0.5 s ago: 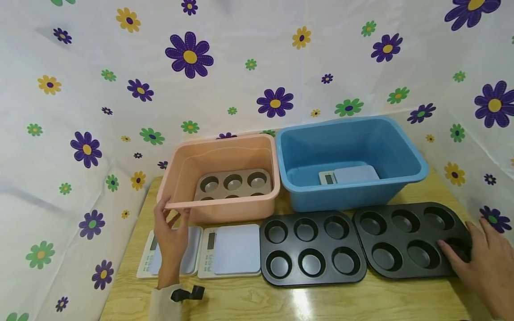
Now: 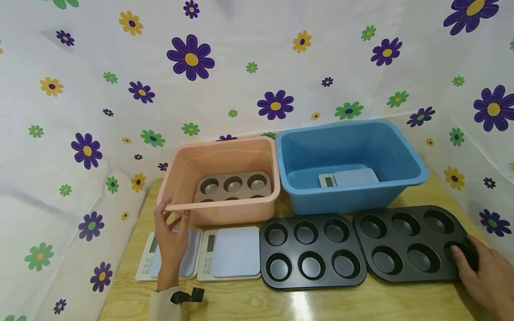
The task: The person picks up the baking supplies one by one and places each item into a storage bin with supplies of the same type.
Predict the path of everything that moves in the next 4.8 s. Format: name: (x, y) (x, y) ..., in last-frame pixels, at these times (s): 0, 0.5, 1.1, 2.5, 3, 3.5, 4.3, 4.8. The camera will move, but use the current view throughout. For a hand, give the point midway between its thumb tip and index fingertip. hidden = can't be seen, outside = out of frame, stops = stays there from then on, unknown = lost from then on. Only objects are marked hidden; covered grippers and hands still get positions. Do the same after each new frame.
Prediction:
black six-cup muffin pan: (415, 243) (415, 243) (416, 241) hidden (423, 236) (412, 233) (392, 238) (376, 240)
right hand: (463, 236) (468, 241) (478, 228) unknown

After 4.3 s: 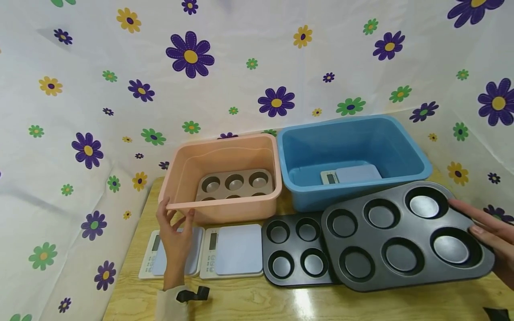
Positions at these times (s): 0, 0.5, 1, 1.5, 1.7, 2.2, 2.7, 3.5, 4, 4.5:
black six-cup muffin pan: (394, 235) (380, 237) (353, 224) (329, 199) (320, 197) (293, 184) (274, 174) (248, 160) (236, 163) (229, 168)
right hand: (451, 211) (441, 208) (417, 198) (392, 182) (381, 179) (347, 168) (327, 157) (294, 139) (276, 142) (262, 144)

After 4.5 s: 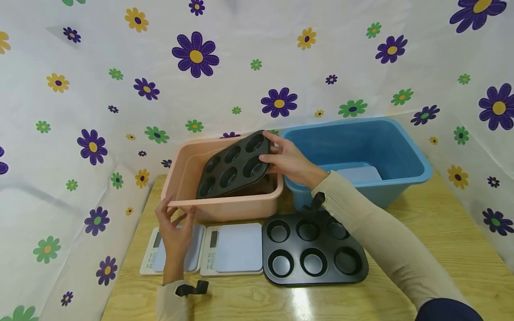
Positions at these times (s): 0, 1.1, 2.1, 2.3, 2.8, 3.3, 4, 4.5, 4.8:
black six-cup muffin pan: (231, 167) (225, 173) (234, 186) stops
right hand: (264, 144) (247, 152) (254, 151) (257, 152) (263, 156) (270, 173) (284, 201) (297, 212) (303, 211)

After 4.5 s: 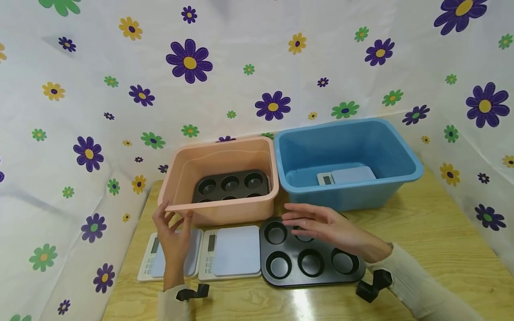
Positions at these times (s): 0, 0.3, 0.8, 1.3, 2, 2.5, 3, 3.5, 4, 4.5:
right hand: (292, 212) (299, 212) (318, 209) (327, 207) (340, 208) (344, 209) (347, 211) (351, 218) (349, 226) (352, 224)

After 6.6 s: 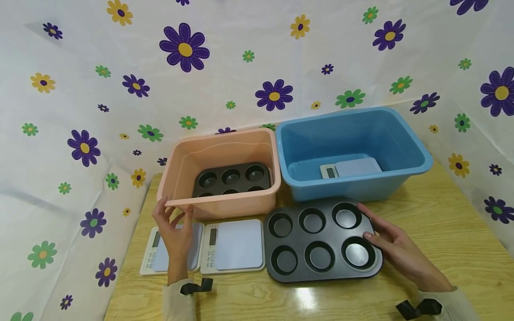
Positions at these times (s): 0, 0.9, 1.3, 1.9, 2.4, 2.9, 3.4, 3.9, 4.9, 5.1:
black six-cup muffin pan: (317, 239) (321, 236) (319, 228) (295, 195) (276, 175) (262, 165) (247, 159) (237, 157) (223, 167) (221, 168)
right hand: (358, 216) (369, 208) (371, 199) (355, 173) (330, 153) (312, 140) (294, 133) (278, 132) (253, 142) (250, 143)

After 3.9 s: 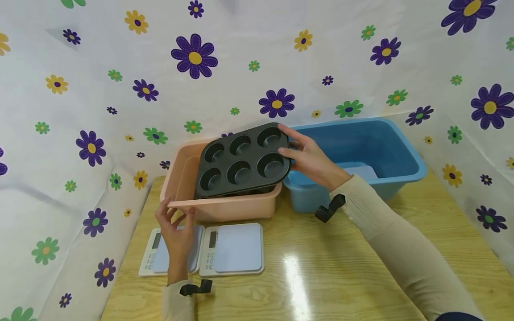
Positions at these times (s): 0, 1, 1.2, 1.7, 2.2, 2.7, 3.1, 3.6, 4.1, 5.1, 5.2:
black six-cup muffin pan: (240, 160) (226, 170) (224, 170) (220, 173) (233, 185) stops
left hand: (184, 202) (185, 202) (185, 202) (185, 202) (186, 202) (186, 202) (185, 202) (182, 207) (183, 223) (163, 242) (163, 244)
right hand: (280, 137) (256, 147) (253, 148) (245, 150) (248, 146) (257, 147) (262, 146) (270, 148) (285, 154) (343, 151) (349, 150)

